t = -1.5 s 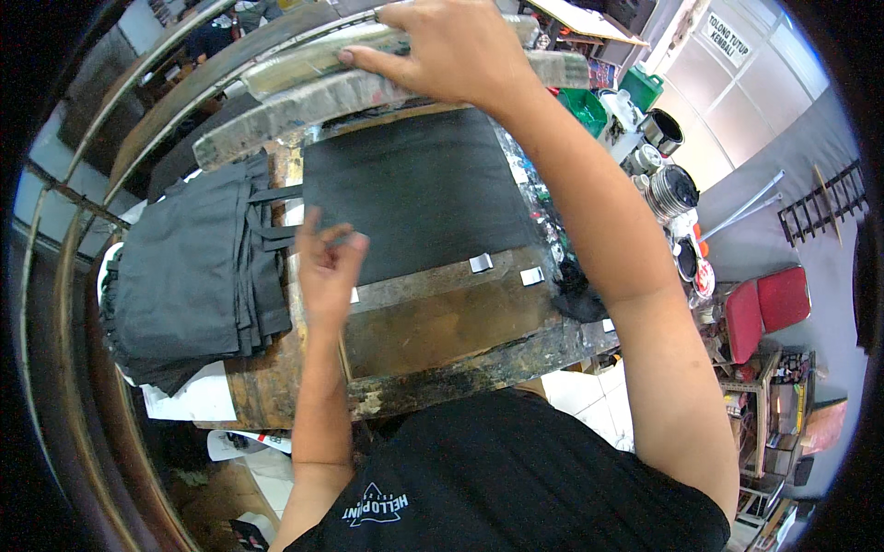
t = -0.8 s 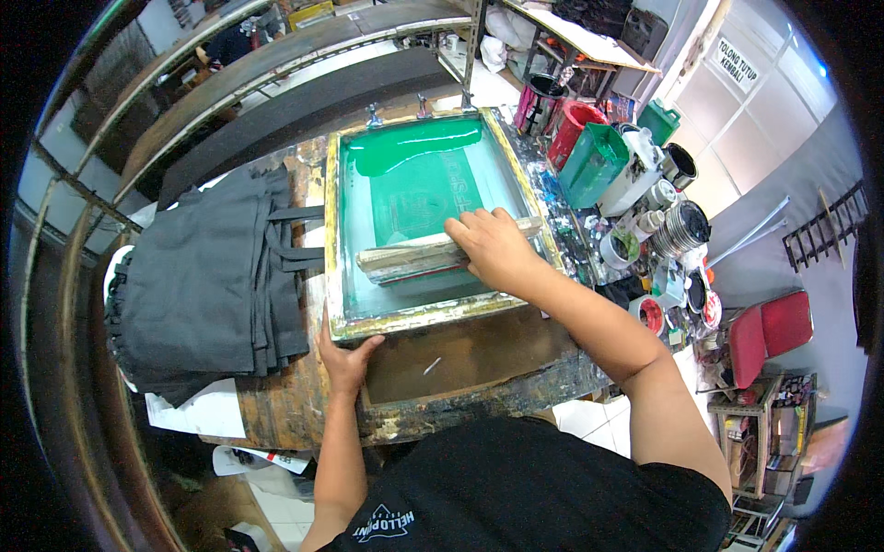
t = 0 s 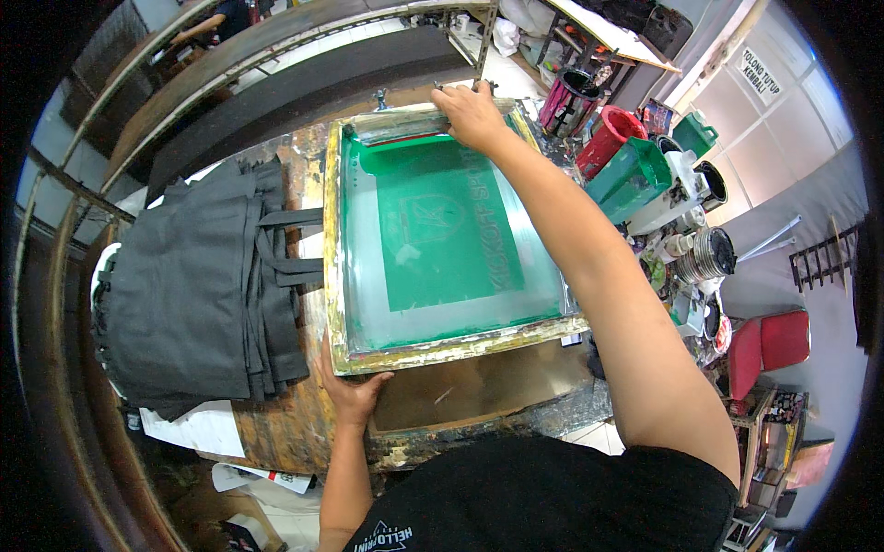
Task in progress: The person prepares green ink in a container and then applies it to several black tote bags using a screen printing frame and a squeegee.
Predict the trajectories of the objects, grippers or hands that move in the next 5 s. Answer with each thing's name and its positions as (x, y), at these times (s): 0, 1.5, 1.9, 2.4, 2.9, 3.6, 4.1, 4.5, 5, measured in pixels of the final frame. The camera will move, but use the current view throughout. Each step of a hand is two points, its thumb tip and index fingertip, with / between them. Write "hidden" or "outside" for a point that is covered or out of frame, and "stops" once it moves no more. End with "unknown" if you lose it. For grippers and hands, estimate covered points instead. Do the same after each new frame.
wooden squeegee: (425, 124) (421, 120) (422, 126) (446, 198) (468, 299) (461, 226) (430, 127) (425, 135) (420, 127)
left hand: (395, 375)/(325, 333) (397, 378)/(323, 338) (396, 378)/(324, 336) (392, 360)/(327, 323) (387, 353)/(332, 316) (394, 354)/(330, 316) (397, 373)/(334, 330) (393, 377)/(339, 336) (402, 139)/(375, 110)
right hand: (452, 125)/(438, 102) (438, 116)/(428, 99) (438, 129)/(428, 103) (463, 195)/(453, 180) (489, 295)/(479, 284) (486, 238)/(473, 205) (445, 121)/(436, 111) (437, 129)/(427, 117) (464, 132)/(460, 111)

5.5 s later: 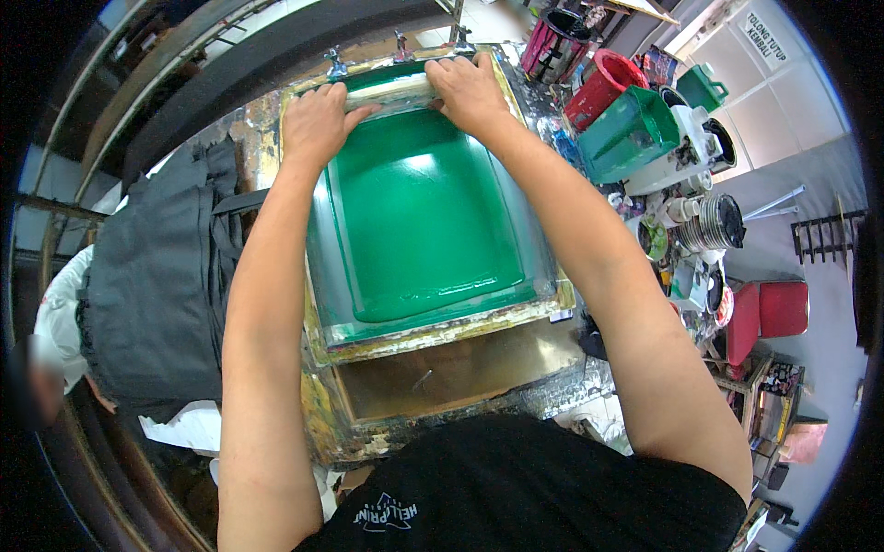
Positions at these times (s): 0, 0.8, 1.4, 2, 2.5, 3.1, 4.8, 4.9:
wooden screen printing frame with green mesh: (421, 204) (421, 204) (421, 204) (419, 196) (425, 199) (423, 173) (378, 45) (378, 42)
wooden squeegee: (392, 94) (428, 250) (437, 299) (443, 316) (440, 319) (410, 218) outside outside
black tote bag: hidden hidden hidden hidden hidden (450, 344) (307, 277) (283, 279)
left hand: (375, 108)/(336, 104) (408, 269)/(365, 268) (420, 324)/(383, 290) (361, 352)/(307, 314) (347, 349)/(285, 314) (262, 295)/(200, 265) (132, 280)/(106, 254) (116, 290)/(93, 266)
right hand: (444, 94)/(433, 73) (490, 235)/(485, 228) (499, 298)/(479, 271) (483, 327)/(459, 300) (492, 322)/(462, 287) (421, 246)/(476, 164) outside outside

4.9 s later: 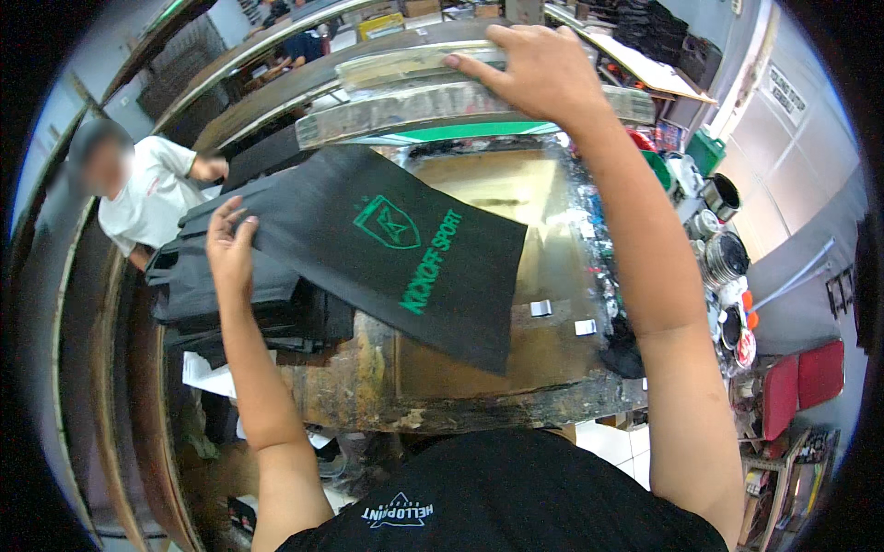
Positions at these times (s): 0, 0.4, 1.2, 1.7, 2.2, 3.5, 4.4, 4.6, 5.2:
wooden squeegee: (456, 65) (447, 63) (440, 64) (467, 74) (465, 69) (429, 72) (453, 65) stops
black tote bag: (389, 246) (278, 267) (181, 258) (181, 258) (181, 258) hidden hidden hidden hidden
black tote bag: (207, 269) (207, 269) (207, 269) (247, 237) (241, 244) (466, 240) (458, 239) (467, 234) (463, 239)
left hand: (252, 221)/(239, 198) (160, 280)/(148, 269) (335, 290)/(327, 287) (298, 255)/(276, 251) (284, 248)/(281, 251) (511, 286)/(503, 251) (406, 244)/(375, 234) (420, 238)/(386, 226) (365, 251)/(351, 244)
right hand: (453, 65)/(497, 42) (464, 65)/(505, 43) (466, 69)/(500, 43) (450, 76)/(499, 55) (449, 66)/(496, 58) (453, 51)/(502, 52) (465, 62)/(508, 50) (473, 62)/(514, 49) (474, 63)/(520, 57)

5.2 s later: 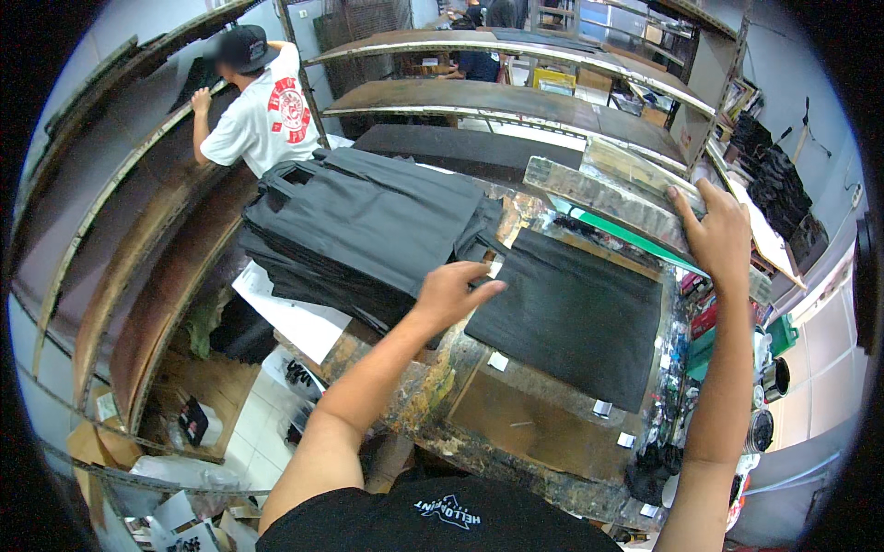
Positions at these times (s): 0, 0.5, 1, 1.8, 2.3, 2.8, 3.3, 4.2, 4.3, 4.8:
wooden screen printing frame with green mesh: (633, 221) (638, 231) (629, 258) (633, 261) (636, 245) (650, 243) (656, 243) (647, 237) (647, 238) (655, 244)
wooden squeegee: (656, 179) (650, 192) (650, 224) (649, 226) (650, 207) (663, 196) (650, 189) stops
black tote bag: (569, 315) (569, 315) (569, 315) (569, 315) (569, 315) (581, 322) (592, 324) (593, 322) (592, 323) (602, 331)
left hand: (500, 285)/(487, 271) (396, 174)/(391, 169) (563, 96)/(570, 69) (536, 93)/(533, 72) (451, 182)/(456, 186) (581, 364)/(581, 328) (594, 378)/(600, 339) (592, 328)/(590, 286) (592, 329)/(591, 285) (597, 353)/(598, 312)
right hand: (676, 192)/(703, 203) (666, 203)/(695, 204) (654, 236)/(686, 240) (657, 238)/(686, 241) (659, 217)/(689, 217) (667, 188)/(692, 211) (668, 185)/(688, 196) (667, 183)/(687, 188) (667, 181)/(691, 200) (665, 187)/(688, 191)

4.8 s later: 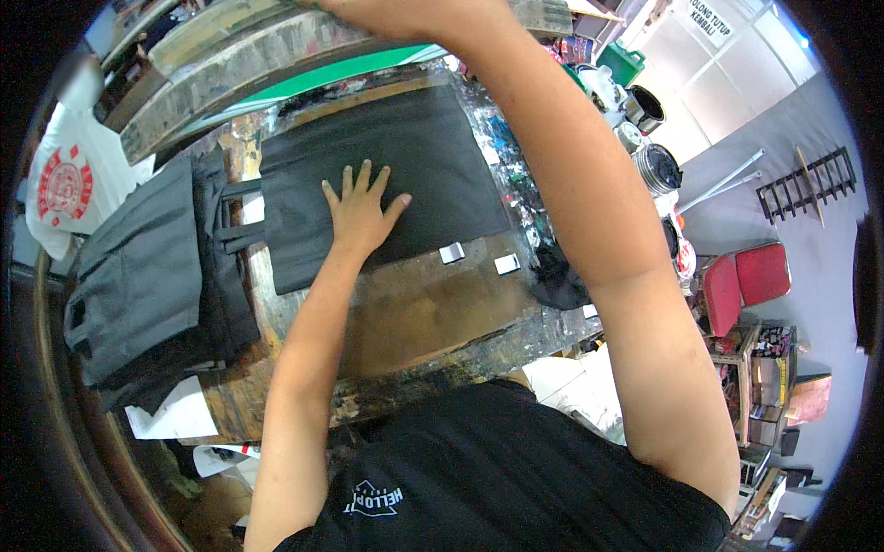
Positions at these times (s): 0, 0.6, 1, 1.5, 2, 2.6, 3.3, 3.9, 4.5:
wooden screen printing frame with green mesh: (338, 58) (328, 67) (332, 61) (335, 59) (327, 66) (309, 71) (327, 61) (342, 127) (376, 176)
wooden squeegee: (276, 14) (279, 9) (282, 6) (277, 10) (232, 33) (263, 22) (298, 13) (329, 125) (372, 199)
black tote bag: (380, 186) (361, 192) (370, 180) (371, 182) (372, 184) (327, 235) (327, 235) (327, 235) hidden
left hand: (407, 201)/(379, 162) (407, 203)/(369, 172) (385, 183)/(347, 143) unknown
right hand: outside outside outside outside outside outside (301, 7)/outside (347, 136)/(395, 93) (429, 204)/(409, 172)

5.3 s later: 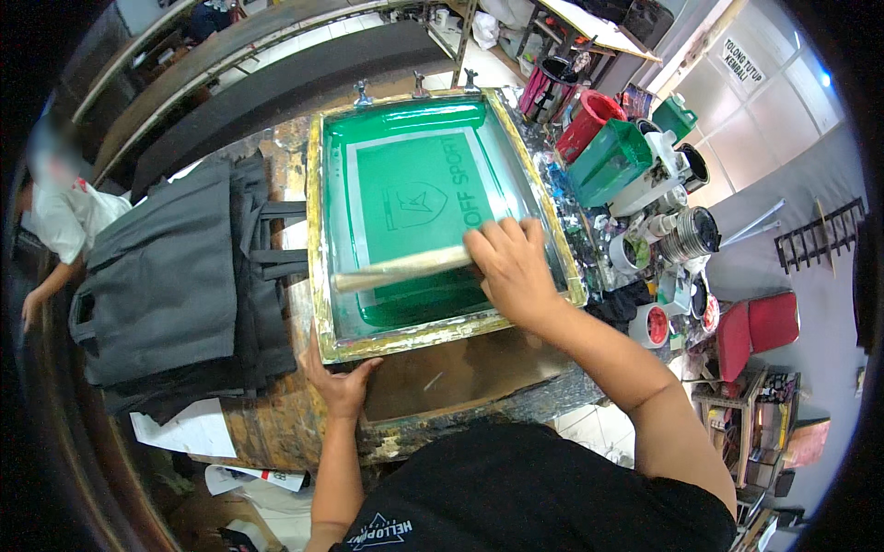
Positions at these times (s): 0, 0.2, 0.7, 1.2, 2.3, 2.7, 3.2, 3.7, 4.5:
wooden screen printing frame with green mesh: (431, 214) (431, 220) (428, 221) (435, 219) (435, 219) (435, 219) (435, 219) (435, 216) (438, 176)
wooden squeegee: (435, 262) (418, 191) (404, 113) (399, 118) (419, 183) (434, 268) (452, 304) (455, 311) (448, 127)
left hand: (380, 359)/(314, 327) (381, 363)/(314, 330) (377, 368)/(318, 333) (354, 186)/(317, 146) (404, 195)/(362, 191) (423, 282)/(380, 278) (424, 343)/(380, 301) (371, 363)/(320, 319) (307, 286)/(255, 256)
right hand: (487, 256)/(474, 245) (466, 184)/(454, 174) (441, 109)/(429, 88) (440, 109)/(428, 96) (460, 184)/(453, 167) (485, 262)/(480, 254) (479, 317)/(482, 289) (464, 348)/(485, 299) (456, 127)/(526, 110)

